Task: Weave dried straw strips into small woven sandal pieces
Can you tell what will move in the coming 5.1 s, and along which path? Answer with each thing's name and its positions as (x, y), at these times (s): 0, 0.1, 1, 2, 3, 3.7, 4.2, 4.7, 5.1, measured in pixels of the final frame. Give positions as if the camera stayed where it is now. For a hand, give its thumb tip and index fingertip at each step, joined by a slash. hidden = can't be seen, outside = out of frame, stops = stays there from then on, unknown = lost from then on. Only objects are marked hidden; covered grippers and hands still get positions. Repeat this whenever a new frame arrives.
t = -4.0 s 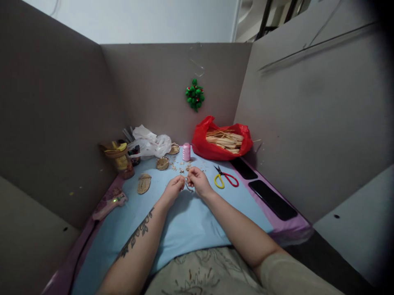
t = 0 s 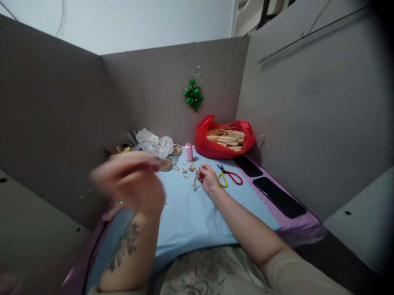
dried straw strip: (195, 180) (195, 180) (190, 179) (189, 178) (187, 178) (182, 185) (182, 186) (183, 185) (171, 181)
right hand: (199, 168)/(203, 169) (200, 166)/(203, 168) (194, 171)/(193, 168) (193, 178)/(193, 181) (189, 177)/(189, 179) (187, 177)/(186, 176) (188, 177)/(187, 179) (185, 181)/(183, 183) (204, 174)/(203, 176)

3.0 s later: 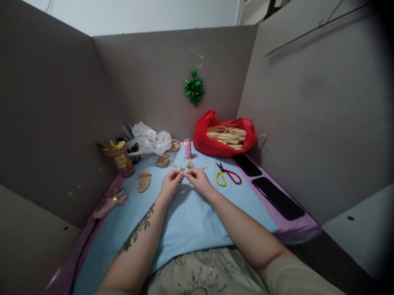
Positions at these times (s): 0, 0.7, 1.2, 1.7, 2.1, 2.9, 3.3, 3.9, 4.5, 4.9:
red and yellow scissors: (226, 174) (226, 174) (226, 174) (226, 174) (226, 174) (215, 172) (193, 184) (190, 192) stops
dried straw strip: (185, 176) (180, 184) (180, 184) (180, 183) (167, 179) (168, 173) (171, 171) (175, 172) (180, 173) (180, 173)
left hand: (183, 173)/(183, 176) (184, 175)/(183, 178) (183, 176)/(180, 179) (183, 174)/(182, 176) (168, 167)/(166, 170) (172, 169)/(170, 171) (172, 170)/(171, 171) (176, 171)/(175, 173) (180, 174)/(180, 176) (179, 173)/(179, 175)
right hand: (187, 175)/(187, 177) (184, 175)/(184, 174) (186, 175)/(185, 178) (183, 180)/(180, 181) (202, 172)/(201, 174) (217, 164)/(218, 166) (191, 178)/(189, 184) (194, 175)/(183, 194) (194, 174)/(186, 191) (194, 175)/(187, 192)

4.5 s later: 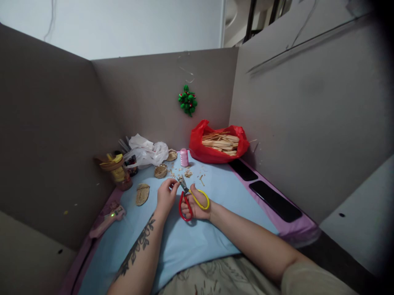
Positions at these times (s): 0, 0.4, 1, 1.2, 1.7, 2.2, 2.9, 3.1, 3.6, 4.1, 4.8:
red and yellow scissors: (191, 198) (192, 199) (191, 200) (191, 197) (206, 181) (215, 183) (197, 193) (197, 193) (196, 194) (196, 195) (205, 182)
dried straw strip: (179, 183) (178, 183) (178, 181) (172, 180) (171, 187) (177, 185) (179, 181) (180, 182) (180, 183) (180, 183) (175, 184)
left hand: (179, 184)/(179, 185) (178, 183)/(178, 185) (176, 182)/(176, 184) (173, 180)/(172, 181) (172, 179)/(172, 180) (177, 181)/(178, 181) (180, 183)/(180, 185) (180, 183)/(181, 186) (180, 182)/(180, 186) (180, 182)/(180, 186) (176, 180)/(176, 183)
right hand: (193, 183)/(186, 201) (192, 183)/(187, 202) (189, 184)/(190, 201) (190, 182)/(190, 199) (202, 182)/(206, 179) (213, 185)/(220, 182) (191, 196)/(198, 194) (191, 196)/(198, 194) (190, 197)/(197, 194) (190, 197)/(198, 194) (201, 184)/(208, 182)

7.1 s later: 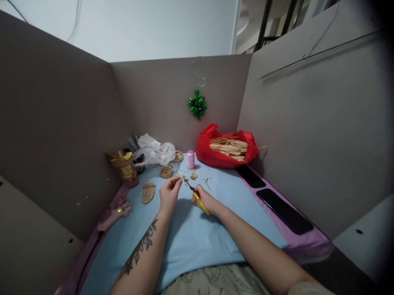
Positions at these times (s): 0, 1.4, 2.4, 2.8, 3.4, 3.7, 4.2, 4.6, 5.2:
left hand: (181, 182)/(180, 179) (186, 185)/(186, 185) (186, 186)/(186, 186) (186, 186)/(186, 186) (185, 185)/(185, 186) (185, 185)/(186, 185) (185, 185)/(186, 183) (185, 185)/(185, 186) (184, 186)/(185, 186)

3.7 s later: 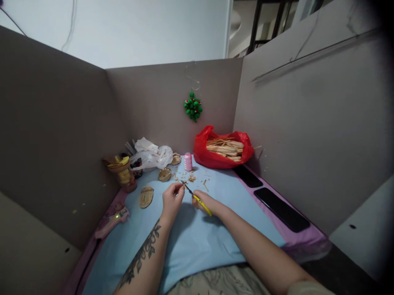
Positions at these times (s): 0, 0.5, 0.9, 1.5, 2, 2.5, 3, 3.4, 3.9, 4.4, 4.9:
red and yellow scissors: (196, 197) (197, 198) (197, 198) (196, 198) (197, 199) (209, 187) (222, 188) stops
dried straw strip: (184, 184) (184, 184) (184, 185) (184, 185) (184, 185) (183, 184) (187, 189) (193, 193) (193, 185) (194, 186) (191, 188)
left hand: (183, 188)/(184, 187) (183, 187)/(183, 185) (182, 188)/(183, 189) (182, 188)/(183, 189) (182, 188)/(183, 188) (182, 186)/(181, 183) (188, 190)/(185, 191) (191, 194)/(190, 192) (183, 187)/(185, 183) (188, 190)/(188, 189) (184, 188)/(184, 188)
right hand: (190, 200)/(195, 202) (189, 199)/(195, 202) (189, 200)/(194, 203) (188, 200)/(195, 204) (189, 201)/(195, 206) (204, 187)/(208, 189) (200, 189)/(195, 181) (196, 191)/(193, 191) (204, 183)/(203, 183) (202, 185)/(201, 186) (201, 186)/(200, 188)

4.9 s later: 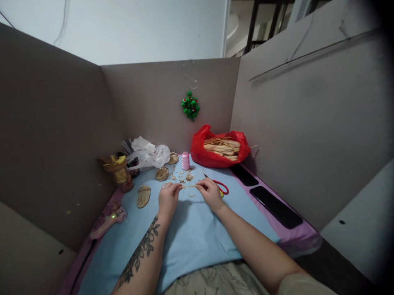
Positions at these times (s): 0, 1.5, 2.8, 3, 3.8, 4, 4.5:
woven straw sandal piece: (143, 197) (143, 197) (143, 197) (143, 197) (144, 195) (146, 191) (157, 180)
left hand: (181, 187)/(182, 187) (177, 182)/(180, 185) (186, 191)/(185, 195) (185, 192)/(185, 196) (148, 196)/(138, 194) (150, 193)/(142, 192) (158, 180)/(155, 180)

